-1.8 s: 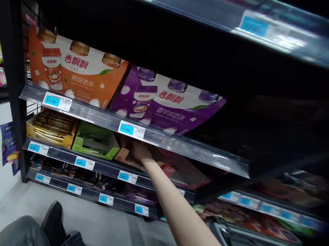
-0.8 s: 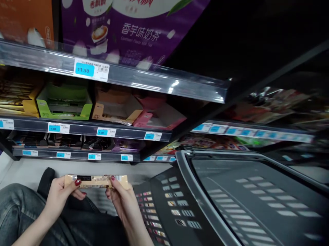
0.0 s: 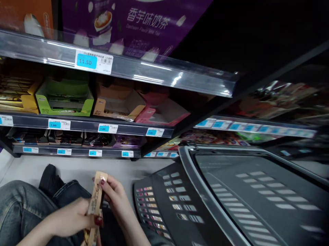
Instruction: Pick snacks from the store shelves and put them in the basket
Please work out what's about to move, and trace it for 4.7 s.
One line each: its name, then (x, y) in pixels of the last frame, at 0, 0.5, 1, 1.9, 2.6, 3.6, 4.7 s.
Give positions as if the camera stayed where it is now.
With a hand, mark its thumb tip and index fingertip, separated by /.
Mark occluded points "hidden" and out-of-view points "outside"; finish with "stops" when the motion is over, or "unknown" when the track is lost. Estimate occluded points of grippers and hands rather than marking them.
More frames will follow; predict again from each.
tan milk tea sachet: (95, 207) (99, 212) (103, 186) (95, 180) (95, 180) (98, 178) (103, 176)
left hand: (104, 215)/(100, 222) (110, 223)/(105, 229) (92, 194)/(94, 191) (79, 171)/(78, 173) (75, 166)/(76, 164) (77, 164)/(76, 165) (78, 172)/(77, 163)
right hand: (101, 177)/(96, 179) (109, 174)/(109, 184) (122, 172)/(123, 181) (115, 178)/(118, 185) (116, 175)/(114, 175) (118, 175)/(115, 171) (128, 182)/(128, 186)

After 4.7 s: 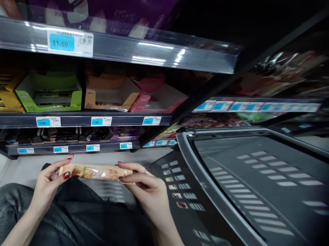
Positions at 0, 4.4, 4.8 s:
green milk tea sachet: hidden (71, 117) (89, 169)
left hand: (68, 171)/(69, 161) (81, 183)/(87, 163) (71, 174)/(78, 169)
right hand: (121, 176)/(121, 180) (64, 119)/(70, 118) (99, 162)/(101, 166)

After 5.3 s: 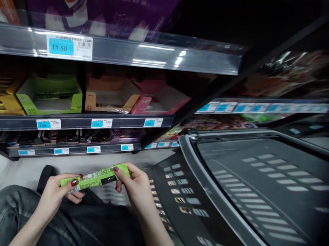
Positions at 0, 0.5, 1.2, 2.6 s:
green milk tea sachet: (96, 179) (95, 179) (95, 186) (94, 178)
left hand: (78, 178)/(81, 177) (79, 178)/(82, 178) (69, 191)/(73, 190) (78, 181)/(77, 179)
right hand: (113, 166)/(115, 171) (113, 167)/(116, 174) (121, 185)/(124, 192) (117, 169)/(117, 173)

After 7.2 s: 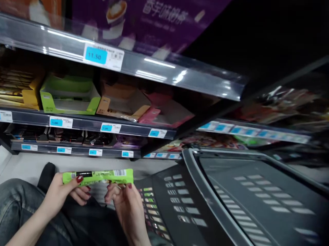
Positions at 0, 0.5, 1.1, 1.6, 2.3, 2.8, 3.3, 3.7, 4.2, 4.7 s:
green milk tea sachet: (98, 177) (107, 186) (81, 185) (93, 206) (96, 184) (103, 205) (102, 185) (106, 193) (101, 214) (103, 214)
left hand: (83, 176)/(86, 190) (89, 186)/(88, 199) (90, 186)/(93, 187) (92, 216)/(98, 214) (80, 184)/(75, 177) (74, 204)/(71, 211) (82, 185)/(79, 174) (92, 196)/(92, 191) (106, 216)/(102, 228) (109, 215)/(111, 218)
right hand: (124, 180)/(115, 184) (131, 181)/(129, 194) (96, 200)/(94, 202) (114, 185)/(115, 198) (124, 190)/(122, 188) (131, 205)/(136, 212) (130, 189)/(128, 190) (131, 180)/(130, 187) (118, 180)/(117, 190) (118, 180)/(118, 191)

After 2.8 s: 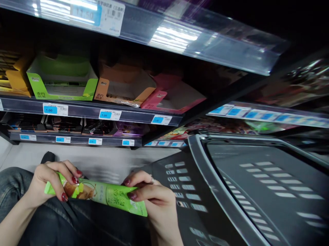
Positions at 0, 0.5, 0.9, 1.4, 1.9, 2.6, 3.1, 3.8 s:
green milk tea sachet: (97, 192) (98, 172) (103, 180) (98, 199) (99, 199) (95, 199) (102, 167) (103, 173)
left hand: (66, 191)/(62, 198) (77, 172)/(74, 162) (88, 183)/(89, 177) (103, 201)/(99, 211) (106, 200)/(109, 202) (107, 198)/(107, 208) (83, 162)/(82, 159) (74, 166)/(74, 160)
right hand: (128, 192)/(132, 198) (127, 175)/(126, 176) (130, 166)/(128, 173) (116, 167)/(115, 177) (116, 167)/(116, 178) (109, 171)/(110, 180) (124, 164)/(125, 174) (127, 174)/(129, 173)

